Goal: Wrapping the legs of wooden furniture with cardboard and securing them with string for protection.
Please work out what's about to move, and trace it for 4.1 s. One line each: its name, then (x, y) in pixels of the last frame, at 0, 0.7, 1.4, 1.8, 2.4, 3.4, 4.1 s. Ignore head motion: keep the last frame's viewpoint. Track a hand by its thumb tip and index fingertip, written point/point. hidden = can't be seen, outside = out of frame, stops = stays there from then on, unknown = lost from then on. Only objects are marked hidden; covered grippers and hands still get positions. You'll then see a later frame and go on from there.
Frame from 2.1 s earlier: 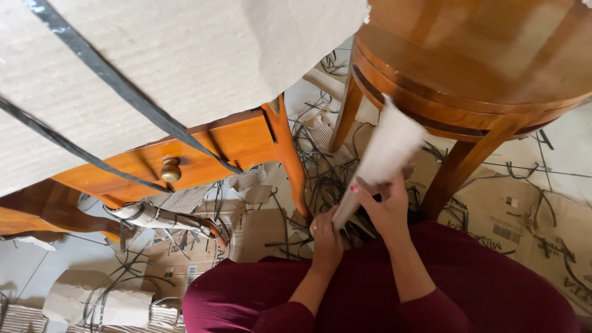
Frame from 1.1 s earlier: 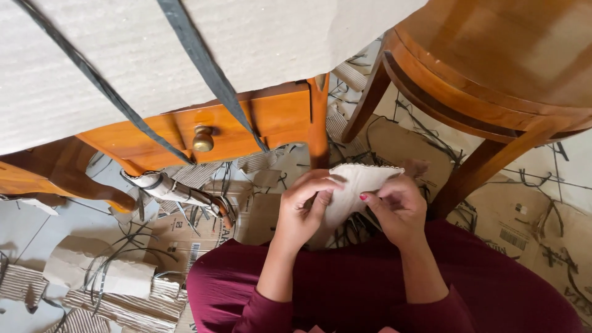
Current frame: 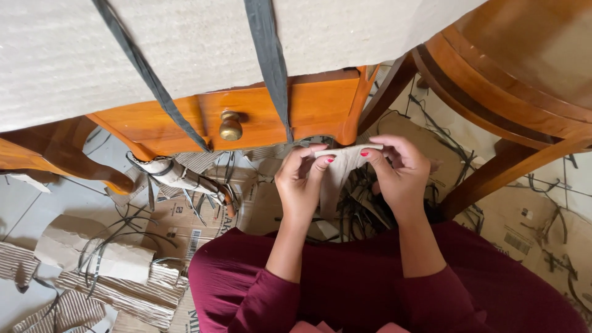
small corrugated cardboard piece: (340, 170) (352, 167) (344, 158) (342, 157) (342, 150) (346, 152) (344, 156)
black plastic string: hidden hidden hidden hidden hidden (402, 131) (360, 140)
left hand: (328, 157)/(321, 147) (343, 175)/(332, 167) (344, 163)/(334, 152) (360, 156)/(329, 146) (351, 157)/(339, 170) (355, 156)/(335, 163) (334, 151)/(326, 153)
right hand: (361, 149)/(374, 138) (365, 162)/(371, 152) (359, 150)/(358, 143) (360, 150)/(358, 142) (350, 185)/(351, 181) (393, 134)/(410, 106) (364, 143)/(358, 126)

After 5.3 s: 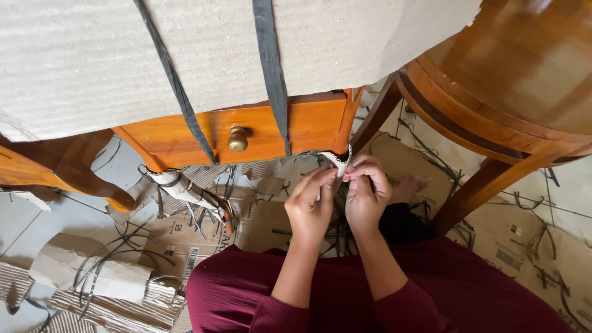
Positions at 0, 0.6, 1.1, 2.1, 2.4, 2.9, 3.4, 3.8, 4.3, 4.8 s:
black plastic string: (342, 179) (344, 193) (354, 201) (343, 187) (343, 188) (338, 184) (353, 185) (361, 169) (354, 165) (352, 168)
left hand: (332, 173)/(337, 171) (331, 186)/(351, 184) (341, 176)/(351, 166) (339, 174)/(350, 178) (340, 174)/(351, 179) (335, 172)/(343, 170) (348, 173)/(349, 170) (350, 171)/(357, 169) (348, 169)/(350, 160) (345, 174)/(353, 164)
right hand: (356, 165)/(350, 176) (354, 178)/(349, 188) (368, 192)/(357, 210) (346, 151)/(340, 143) (345, 140)/(346, 137) (354, 178)/(352, 164) (355, 193)/(350, 194) (367, 176)/(356, 178) (357, 163)/(369, 159) (353, 173)/(350, 163)

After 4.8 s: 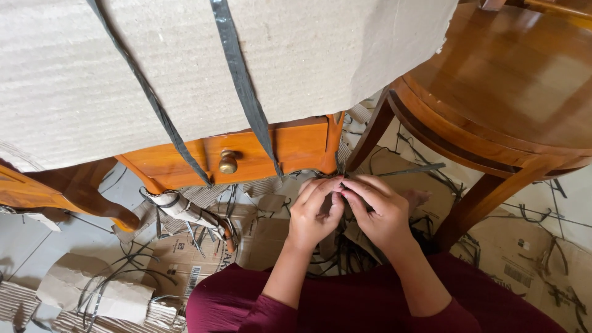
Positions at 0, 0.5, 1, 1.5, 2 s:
black plastic string: (344, 184) (351, 189) (342, 192) (339, 191) (333, 189)
left hand: (338, 190)/(345, 181) (338, 187)/(349, 185) (345, 191)/(349, 194) (341, 195)/(347, 200) (334, 191)/(336, 194)
right hand: (345, 189)/(342, 180) (359, 194)/(349, 194) (351, 182)/(349, 180) (345, 178)/(350, 176) (346, 179)/(345, 164)

